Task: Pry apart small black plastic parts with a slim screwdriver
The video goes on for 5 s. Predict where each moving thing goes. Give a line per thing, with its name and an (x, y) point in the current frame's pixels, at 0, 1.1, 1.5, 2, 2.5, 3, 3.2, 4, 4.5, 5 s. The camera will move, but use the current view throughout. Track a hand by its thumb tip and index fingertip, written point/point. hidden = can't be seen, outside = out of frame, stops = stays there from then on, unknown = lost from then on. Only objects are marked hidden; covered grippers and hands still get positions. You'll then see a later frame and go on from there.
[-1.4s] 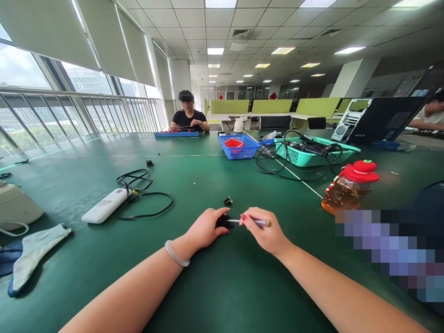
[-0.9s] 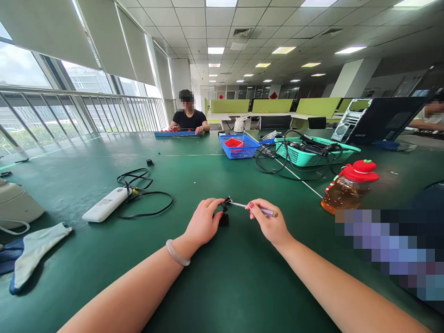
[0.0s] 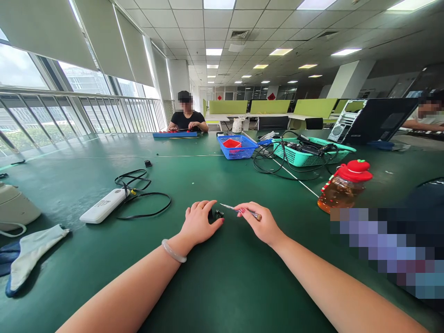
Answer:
slim screwdriver: (244, 212) (258, 220) (255, 221) (255, 221) stops
round black plastic housing: (212, 218) (126, 238) (124, 234) (127, 235) (127, 235) (126, 235) (126, 232) (129, 234) (131, 234) (124, 244)
small black plastic insert with metal contacts: (219, 214) (137, 239) (130, 231) hidden hidden hidden hidden hidden hidden hidden
left hand: (220, 219)/(216, 203) (131, 245)/(137, 233) (127, 234)/(130, 223) (121, 229)/(122, 221) (119, 227)/(120, 214) (124, 225)/(124, 224) (127, 227)/(125, 221) (129, 228)/(131, 218) (130, 232)/(137, 221) (116, 229)/(120, 224)
right hand: (240, 209)/(234, 211) (252, 205)/(256, 228) (248, 208)/(252, 229) (248, 208)/(251, 228) (247, 209)/(249, 228) (247, 210)/(248, 227) stops

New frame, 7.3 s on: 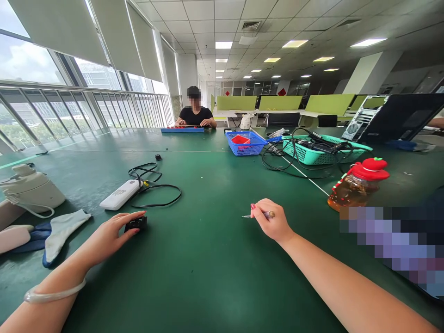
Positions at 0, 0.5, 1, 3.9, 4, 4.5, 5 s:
slim screwdriver: (260, 216) (259, 215) (260, 215) (259, 201) (258, 201) (261, 220) (249, 235)
round black plastic housing: (139, 224) (136, 225) (134, 224) (231, 212) stops
flat black plastic frame: (135, 225) (134, 225) (132, 224) (231, 214) (231, 214) (232, 214) (235, 215)
left hand: (139, 229)/(144, 213) (140, 230)/(143, 214) (138, 227)/(142, 212) outside (291, 309)/(306, 256) (230, 217)/(232, 207) (229, 217)/(233, 206)
right hand: (253, 205)/(255, 221) (253, 205)/(254, 222) (252, 206)/(255, 222) (253, 196)/(251, 201) (253, 196)/(250, 201) (253, 215)/(250, 222) (241, 230)/(245, 237)

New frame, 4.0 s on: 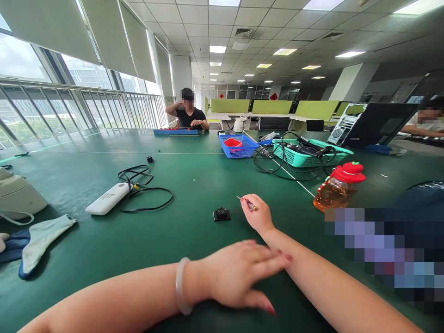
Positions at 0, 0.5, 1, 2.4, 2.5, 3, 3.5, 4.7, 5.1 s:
slim screwdriver: (248, 203) (250, 223) (239, 238) (243, 229) (245, 224) (255, 211) (254, 217) (249, 220) (249, 206)
flat black plastic frame: (222, 217) (224, 217) (226, 218) (224, 219) (225, 218) (226, 219) (227, 219) (226, 219) (215, 208)
left hand: (277, 309)/(291, 257) (221, 221)/(224, 210) (220, 220)/(225, 209) (219, 220)/(225, 208) (219, 219)/(225, 208) (219, 222)/(225, 209) (221, 223)/(225, 211) (222, 221)/(227, 209) (209, 210)/(216, 203)
right hand: (244, 199)/(241, 204) (242, 219)/(240, 225) (231, 233)/(235, 240) (236, 223)/(236, 230) (237, 218)/(236, 225) (249, 199)/(249, 213) (244, 207)/(246, 223) (240, 211)/(242, 224) (241, 205)/(241, 205)

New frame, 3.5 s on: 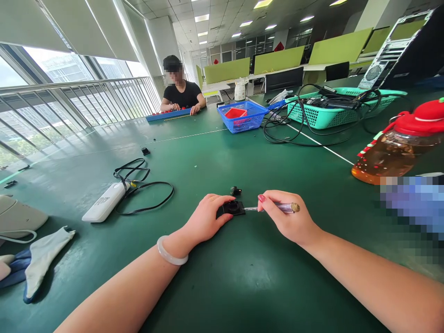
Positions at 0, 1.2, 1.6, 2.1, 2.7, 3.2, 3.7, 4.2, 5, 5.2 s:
slim screwdriver: (273, 208) (268, 213) (264, 193) (260, 196) (269, 203) (273, 201) (271, 202) stops
round black plastic housing: (233, 206) (233, 206) (233, 206) (232, 208) (224, 207) (230, 214) (214, 227) (115, 241) (118, 245) (118, 245)
small black plastic insert with metal contacts: (236, 191) (236, 191) (236, 191) (236, 191) (231, 199) hidden hidden hidden hidden hidden
flat black plastic frame: (237, 210) (236, 211) (221, 199) hidden hidden hidden hidden hidden hidden hidden
left hand: (230, 215)/(234, 200) (232, 213)/(236, 198) (214, 202)/(222, 191) (236, 218)/(238, 200) (232, 210)/(230, 192) (239, 218)/(236, 211) (218, 232)/(223, 227) (124, 239)/(126, 228) (110, 246)/(117, 235) (116, 245)/(121, 235)
right hand: (258, 197)/(262, 216) (253, 204)/(258, 219) (254, 193)/(253, 192) (252, 195)/(248, 196) (262, 191)/(257, 206) (269, 190)/(261, 202) (267, 191)/(259, 203) stops

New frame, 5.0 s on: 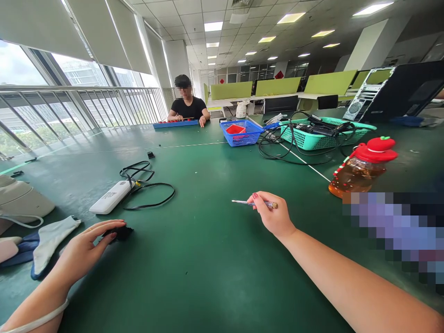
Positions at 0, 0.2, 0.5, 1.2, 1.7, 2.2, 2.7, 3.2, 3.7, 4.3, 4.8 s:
slim screwdriver: (257, 203) (257, 203) (257, 204) (256, 204) (256, 204) (255, 205) (255, 205) (256, 214) (253, 216) (247, 227) (244, 237)
round black plastic housing: (123, 234) (123, 234) (119, 237) (119, 237) (118, 236) (118, 236) (120, 237) (194, 234) (226, 210) stops
flat black plastic frame: hidden hidden (112, 229) (106, 227) (116, 235) (116, 236) (119, 239) (195, 236) (228, 211) stops
left hand: (118, 233)/(123, 225) (123, 232)/(126, 226) (111, 222)/(118, 220) (109, 230)/(108, 214) (124, 238)/(125, 222) (122, 238)/(126, 224) (124, 238)/(127, 222) (197, 244)/(201, 228) (234, 215)/(235, 204) (231, 213)/(231, 204) (230, 213)/(231, 203)
right hand: (254, 194)/(248, 206) (253, 194)/(248, 206) (253, 194)/(248, 206) (252, 194)/(248, 207) (252, 195)/(248, 207) (251, 195)/(248, 208) (252, 196)/(248, 208) (249, 205)/(248, 219) (247, 211)/(247, 220) (239, 222)/(239, 230) (232, 237)/(241, 239)

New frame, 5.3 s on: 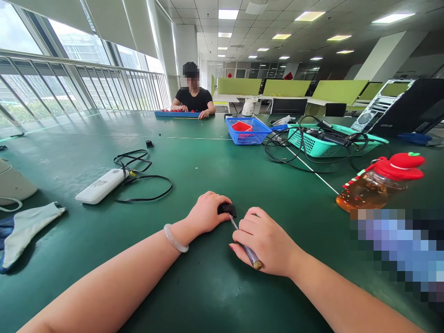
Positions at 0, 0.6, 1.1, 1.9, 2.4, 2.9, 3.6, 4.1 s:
slim screwdriver: (246, 244) (247, 241) (246, 242) (246, 242) (244, 237) (250, 218) (260, 212) (257, 224)
right hand: (233, 241)/(241, 246) (234, 234)/(240, 242) (233, 236)/(238, 240) (235, 235)/(239, 242) (236, 232)/(238, 238) (242, 216)/(240, 220) (249, 204)/(245, 214) (243, 217)/(241, 228)

